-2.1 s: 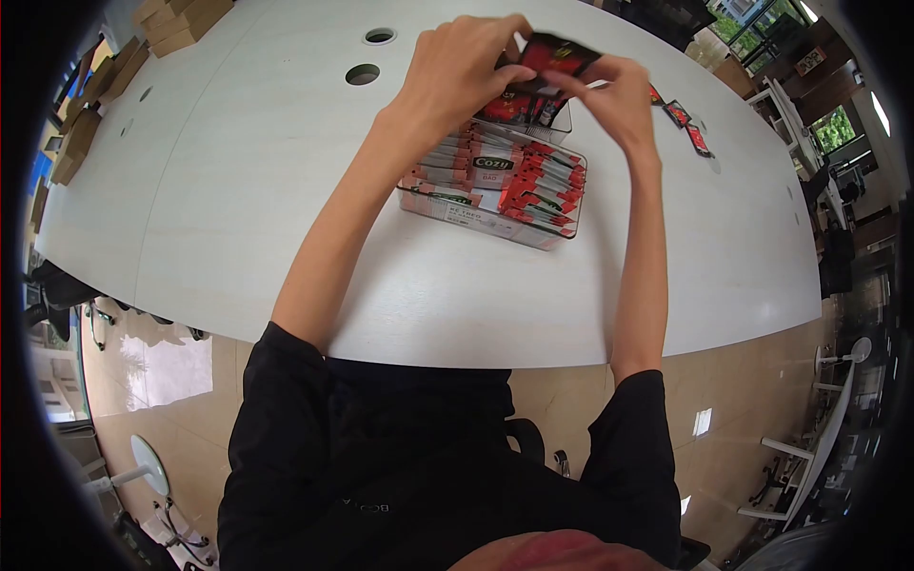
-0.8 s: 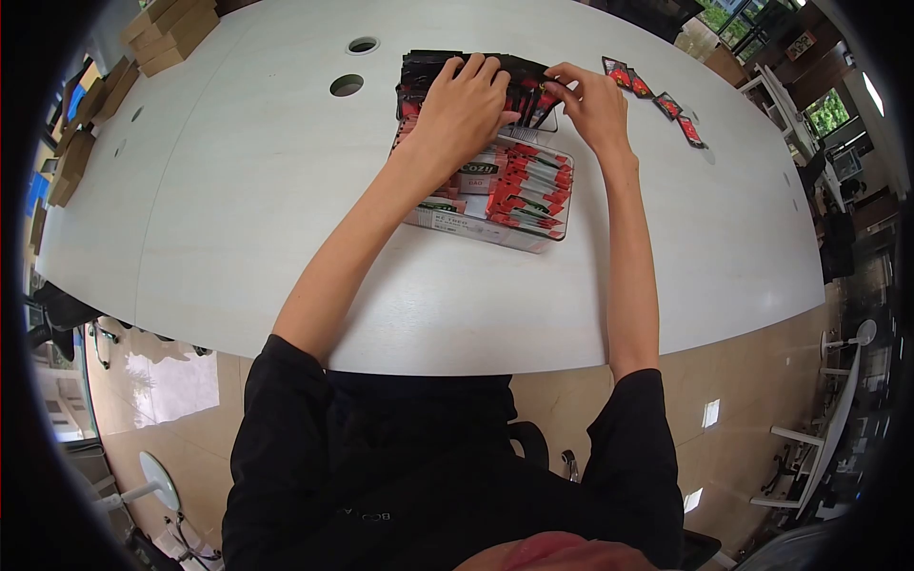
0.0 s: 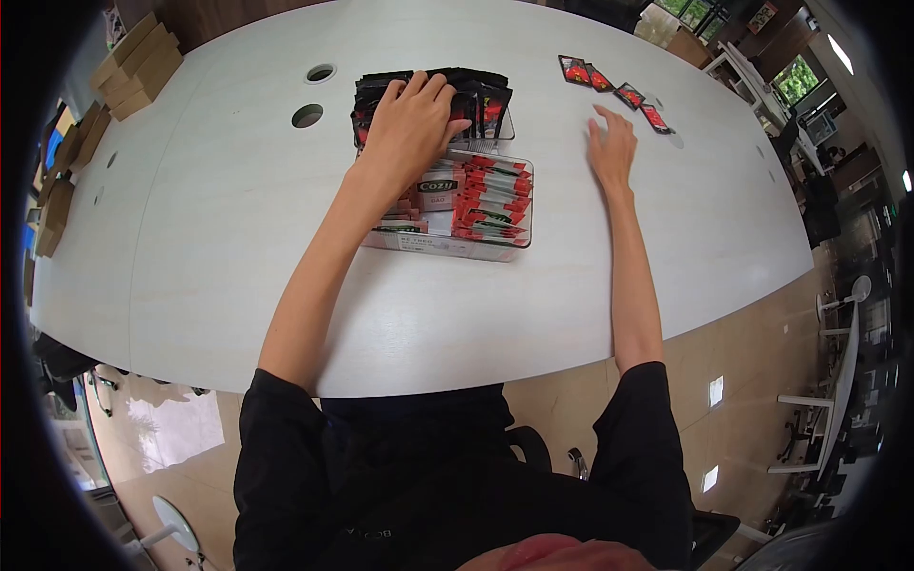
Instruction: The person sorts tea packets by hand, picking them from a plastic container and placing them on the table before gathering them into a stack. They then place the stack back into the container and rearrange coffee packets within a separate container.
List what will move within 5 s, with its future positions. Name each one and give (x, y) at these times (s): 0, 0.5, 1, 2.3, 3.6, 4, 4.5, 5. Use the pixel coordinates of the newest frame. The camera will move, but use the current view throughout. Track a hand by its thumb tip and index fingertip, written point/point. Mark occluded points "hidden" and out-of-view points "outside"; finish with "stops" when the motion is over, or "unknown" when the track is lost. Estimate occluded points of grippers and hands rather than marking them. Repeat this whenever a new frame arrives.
black and red coffee packet: (654, 118) (654, 118) (634, 138) (545, 80) (498, 66) (483, 81) (488, 83) (493, 89)
left hand: (460, 121)/(445, 92) (459, 122)/(446, 92) (459, 121)/(449, 91) (454, 122)/(448, 99) (460, 121)/(453, 101) (467, 123)/(463, 68) (478, 68)/(464, 68) (470, 87)/(461, 88)
right hand: (593, 116)/(597, 105) (637, 132)/(652, 130) (625, 142)/(637, 134) (573, 77)/(573, 73) (517, 64)/(516, 58) (499, 90)/(501, 83) (502, 89)/(504, 78) (501, 100)/(502, 86)

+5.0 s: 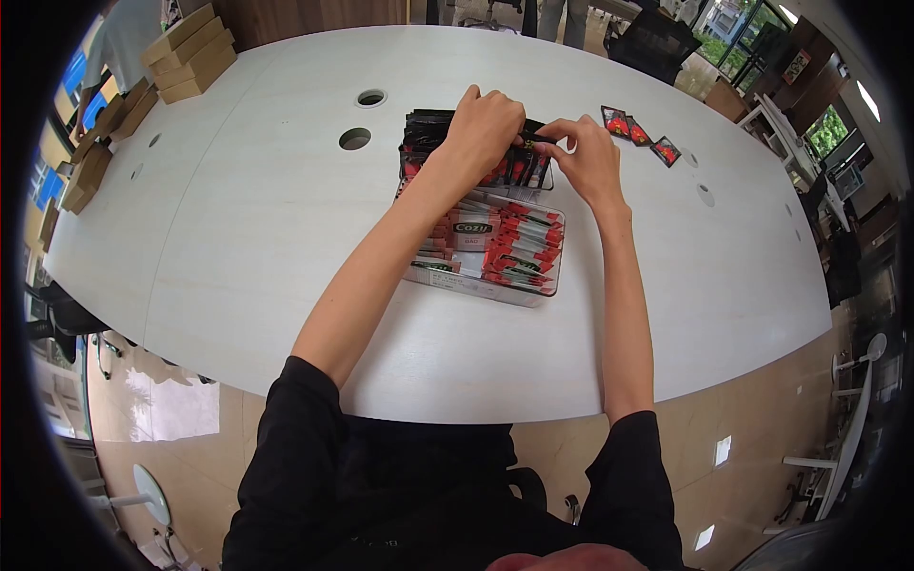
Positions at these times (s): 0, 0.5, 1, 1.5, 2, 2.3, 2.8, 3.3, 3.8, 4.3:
clear plastic container of Cozy tea packets: (480, 247) (480, 247) (472, 244) (474, 243) (570, 248) (600, 247) (627, 240) stops
red and white Cozy tea packet: hidden hidden hidden (495, 146) (495, 146) (495, 146) (495, 146) (491, 148) (479, 184) (449, 275)
left hand: (514, 134)/(505, 133) (516, 142)/(500, 140) (394, 190)/(363, 173) (404, 291)/(386, 245) (493, 279)/(479, 263) (526, 281)/(516, 271) (420, 258)/(418, 241) (423, 267)/(418, 249) (422, 267)/(417, 251) (444, 294)/(441, 268)
right hand: (542, 149)/(544, 136) (560, 139)/(556, 137) (555, 186)/(531, 176) (545, 172)/(517, 172) (679, 193)/(649, 187) (711, 199)/(699, 190) (475, 257)/(476, 237) (493, 178)/(506, 151) (482, 194)/(489, 183) (468, 263)/(465, 252)

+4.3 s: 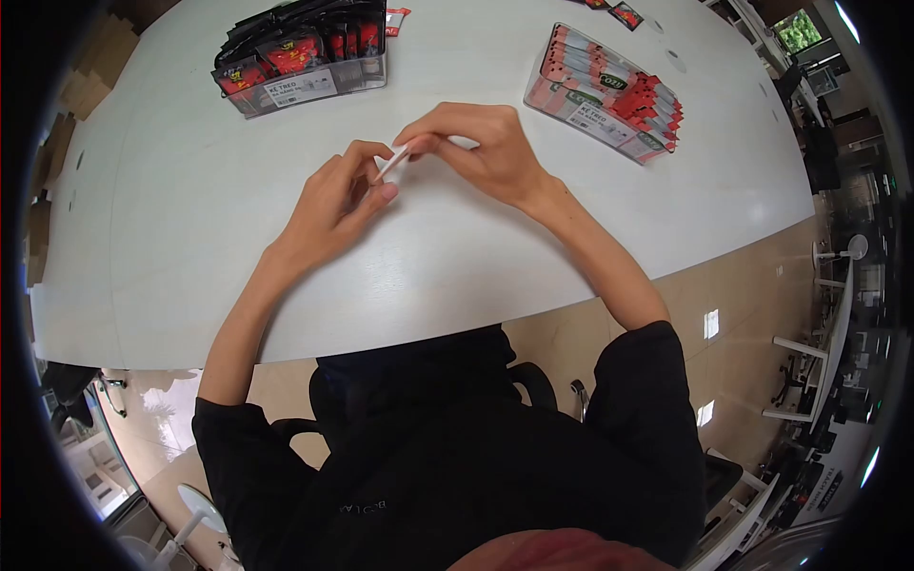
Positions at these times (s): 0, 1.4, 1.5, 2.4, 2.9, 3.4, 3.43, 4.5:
red and white Cozy tea packet: (393, 161) (632, 63) (624, 67) (618, 83) (615, 91) stops
red and white Cozy tea packet: (396, 21) (396, 21) (396, 21) (396, 21) (412, 18) (426, 15) (434, 18) (461, 111)
red and white Cozy tea packet: hidden hidden hidden hidden hidden (400, 17) (408, 19) (385, 107)
left hand: (394, 187)/(385, 159) (480, 162)/(469, 154) (511, 139)/(500, 129) (520, 90)/(515, 58) (449, 42)/(416, 10) (445, 38)/(423, 19) (447, 41)/(430, 23) (419, 134)/(373, 95)
right hand: (413, 143)/(408, 132) (659, 54)/(660, 51) (650, 57)/(649, 54) (585, 63)/(584, 46) (471, 150)/(454, 141) (495, 138)/(485, 131) (495, 137)/(486, 131) (469, 131)/(480, 87)

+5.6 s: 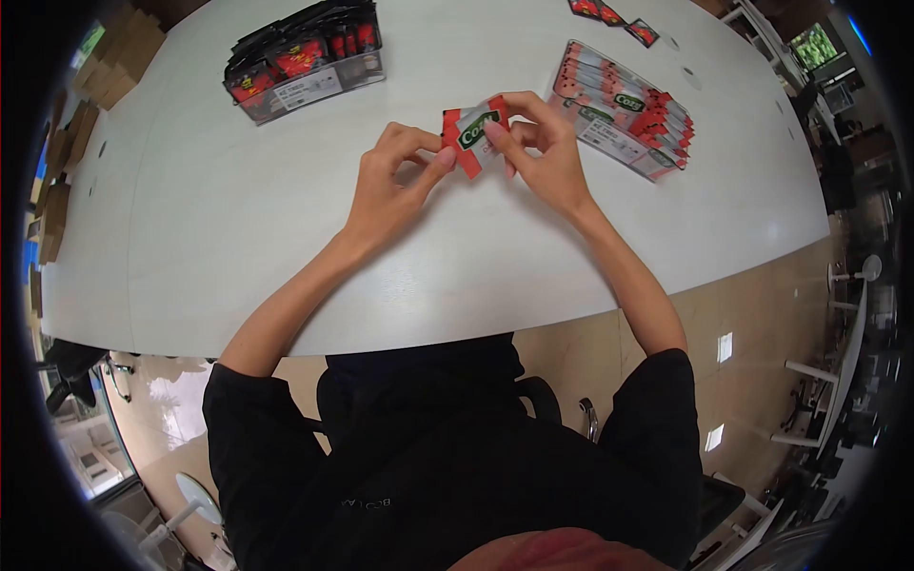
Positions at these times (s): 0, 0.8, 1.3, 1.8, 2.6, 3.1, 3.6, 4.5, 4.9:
clear plastic container of Cozy tea packets: (621, 111) (621, 111) (621, 111) (621, 111) (618, 118) (529, 125) (357, 130) (387, 131) (387, 131)
red and white Cozy tea packet: (477, 136) (491, 158) (698, 152) (680, 148) (679, 158) (606, 166) (408, 139) (443, 139) (473, 142)
red and white Cozy tea packet: (466, 126) (478, 143) (689, 141) (673, 140) (672, 149) (596, 149) (440, 124) (474, 129) (496, 139)
left hand: (454, 155)/(453, 151) (463, 167)/(456, 147) (619, 175)/(635, 130) (601, 181)/(632, 131) (606, 176)/(625, 131) (508, 179)/(533, 146) (399, 163)/(363, 113) (443, 179)/(406, 102) (468, 201)/(441, 121)
right hand: (487, 128)/(490, 106) (500, 157)/(498, 142) (694, 150)/(698, 136) (678, 151)/(682, 135) (655, 155)/(675, 138) (571, 166)/(588, 131) (417, 156)/(409, 109) (465, 156)/(455, 94) (487, 161)/(481, 102)

